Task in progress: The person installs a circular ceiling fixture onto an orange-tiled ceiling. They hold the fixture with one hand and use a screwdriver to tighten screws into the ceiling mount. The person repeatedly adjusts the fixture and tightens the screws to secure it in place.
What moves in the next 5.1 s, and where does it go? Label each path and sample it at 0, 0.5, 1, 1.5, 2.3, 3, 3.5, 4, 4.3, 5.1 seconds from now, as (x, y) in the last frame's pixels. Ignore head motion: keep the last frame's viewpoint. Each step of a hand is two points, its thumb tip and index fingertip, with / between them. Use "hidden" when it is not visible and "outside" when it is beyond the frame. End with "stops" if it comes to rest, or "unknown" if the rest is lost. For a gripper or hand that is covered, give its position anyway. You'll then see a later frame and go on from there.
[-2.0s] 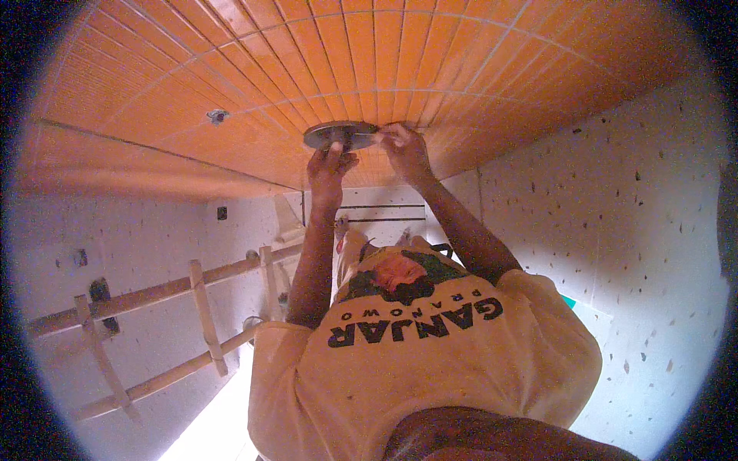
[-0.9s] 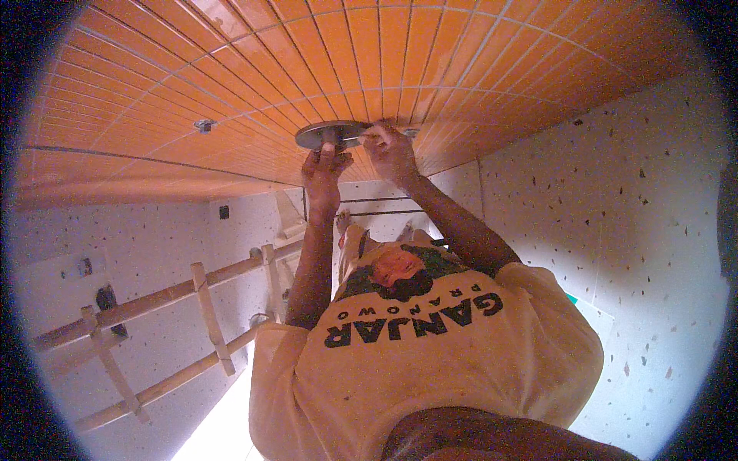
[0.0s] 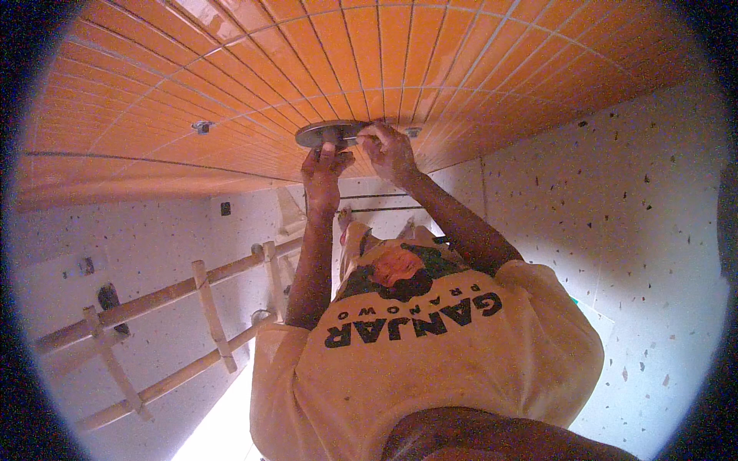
left hand: (329, 143)/(340, 144) (327, 142)/(339, 143) (328, 144)/(339, 145) (336, 145)/(340, 143) (329, 143)/(340, 145) (342, 139)/(344, 134) (348, 139)/(334, 133) (347, 136)/(332, 132) (349, 136)/(342, 133) (354, 134)/(343, 133)

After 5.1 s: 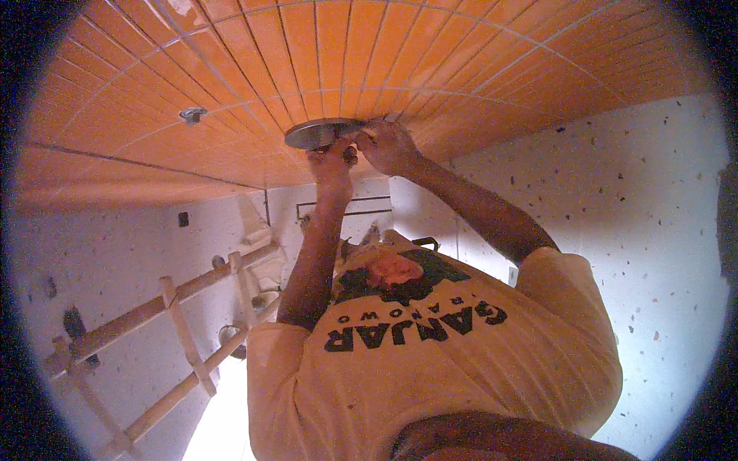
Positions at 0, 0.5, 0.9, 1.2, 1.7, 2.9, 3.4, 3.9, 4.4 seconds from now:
dark metal valve handle: (324, 138) (321, 138) (322, 140) (306, 143) (312, 136) (323, 140) (313, 144) stops
small metal hex key: hidden hidden hidden hidden hidden (363, 145) (333, 141) (335, 141) (339, 144)
left hand: (352, 135)/(339, 133) (347, 135)/(342, 133) (328, 146)/(329, 142) (320, 146)/(322, 141) (329, 141)/(329, 136) (333, 135)/(329, 130) (312, 142)/(323, 138) (319, 146)/(319, 145) (323, 144)/(321, 146)
right hand: (354, 136)/(352, 135) (357, 142)/(350, 138) (365, 166)/(373, 168) (396, 222)/(402, 222) (409, 292)/(412, 293) (365, 158)/(371, 152) (334, 146)/(340, 139) (337, 143)/(343, 151) (339, 149)/(344, 155)

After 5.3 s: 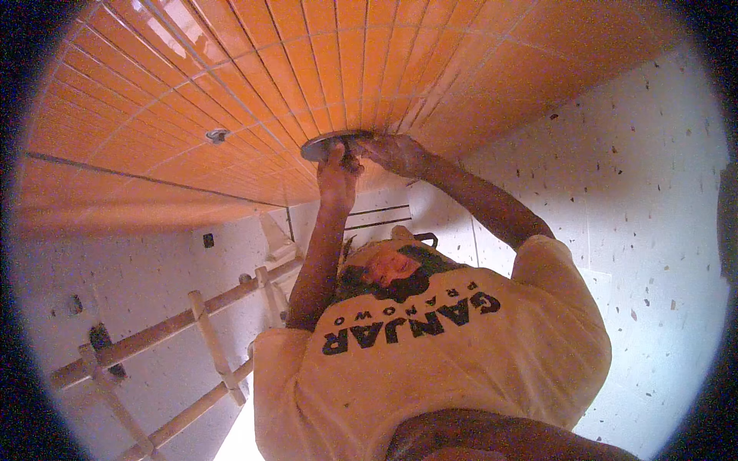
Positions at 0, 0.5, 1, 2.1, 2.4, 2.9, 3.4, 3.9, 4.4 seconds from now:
small metal hex key: (355, 143) (352, 144) hidden hidden hidden hidden (351, 150) (351, 146) (379, 157)
right hand: (362, 149)/(355, 146) (368, 155)/(357, 147) (358, 155)/(360, 152) (356, 159)/(349, 148) (350, 165)/(344, 155) (353, 162)/(348, 148) (358, 156)/(359, 150) (363, 153)/(357, 140) (382, 163)/(381, 152)

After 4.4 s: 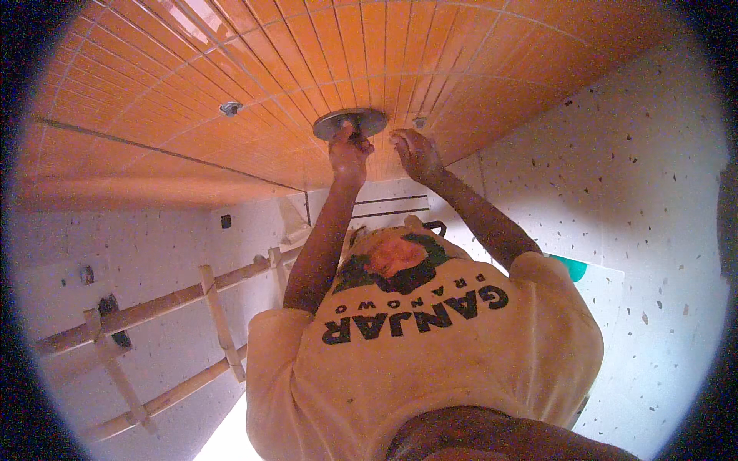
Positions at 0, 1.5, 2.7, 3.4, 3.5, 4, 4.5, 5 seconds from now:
left hand: (347, 121)/(352, 125) (355, 125)/(354, 128) (335, 130)/(347, 126) (361, 129)/(347, 126) (363, 133)/(344, 130) (362, 130)/(336, 124) (361, 127)/(347, 122) (358, 126)/(347, 123)
right hand: (393, 143)/(393, 132) (417, 147)/(411, 153) (420, 148)/(415, 150) (419, 146)/(413, 146) (419, 147)/(413, 147) (414, 153)/(408, 159) (424, 165)/(419, 170) (425, 168)/(423, 170)

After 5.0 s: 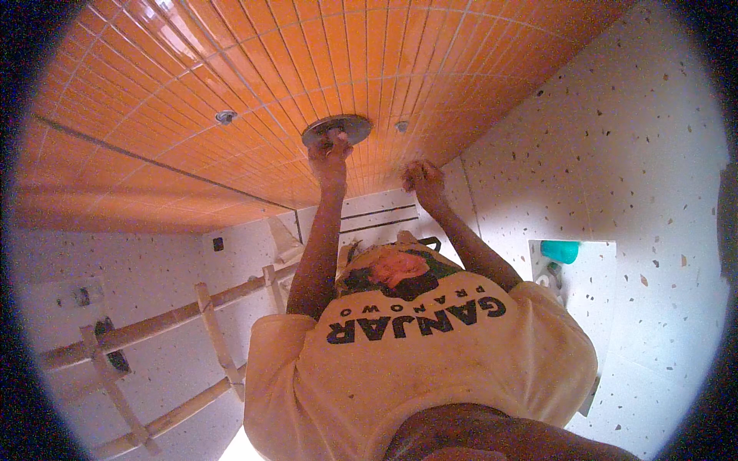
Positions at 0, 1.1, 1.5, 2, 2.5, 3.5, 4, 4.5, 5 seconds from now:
dark metal valve handle: (334, 135) (335, 137) (335, 137) (336, 141) (327, 162) (324, 181) (323, 183) stops
small metal hex key: hidden (375, 145) (361, 132) (361, 137) (366, 161) (354, 180) (349, 181) (343, 181) (341, 180)
left hand: (343, 133)/(332, 131) (337, 133)/(337, 132) (334, 134)/(335, 132) (344, 142)/(340, 138) (337, 170)/(323, 154) (337, 194)/(315, 168) (336, 196)/(313, 169) stops
right hand: (410, 169)/(408, 171) (382, 142)/(383, 139) (370, 138)/(373, 132) (366, 140)/(369, 135) (370, 164)/(369, 162) (362, 177)/(360, 182) (356, 176)/(357, 185) stops

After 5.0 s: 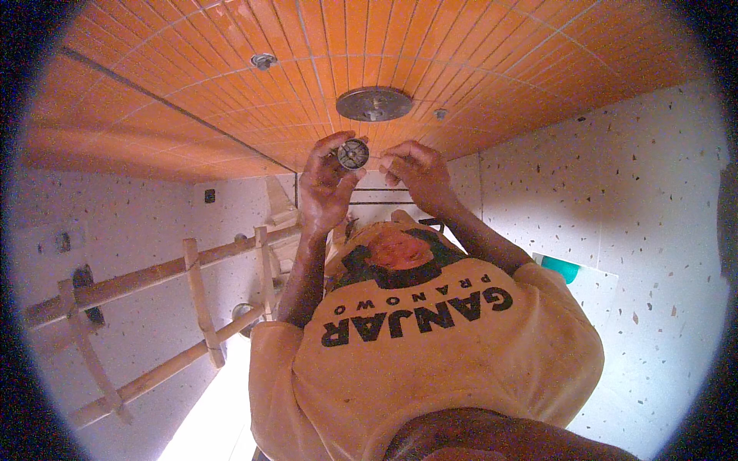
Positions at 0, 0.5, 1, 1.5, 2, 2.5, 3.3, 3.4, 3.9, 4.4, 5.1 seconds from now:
dark metal valve handle: (353, 153) (352, 151) (357, 149) (361, 138) (367, 126) (368, 125) (372, 119) (371, 119) (369, 115) (369, 110) (369, 108)
small metal hex key: (375, 157) (375, 159) (380, 154) (385, 145) (390, 134) (390, 133) (391, 126) (390, 126) (390, 118) (390, 112) (390, 109)
left hand: (362, 171)/(348, 137) (363, 168)/(348, 136) (366, 167)/(353, 134) (368, 155)/(356, 125) (375, 139)/(361, 118) (377, 137)/(363, 119) (378, 129)/(370, 116) (376, 128)/(372, 118) (374, 119)/(366, 111) (371, 112)/(370, 109) (370, 108)/(369, 109)
right hand: (390, 160)/(385, 163) (387, 170)/(385, 161) (390, 164)/(389, 158) (396, 150)/(395, 139) (396, 139)/(400, 129) (393, 139)/(399, 128) (397, 128)/(399, 119) (396, 129)/(398, 120) (396, 121)/(398, 113) (396, 117)/(396, 108) (395, 111)/(395, 104)

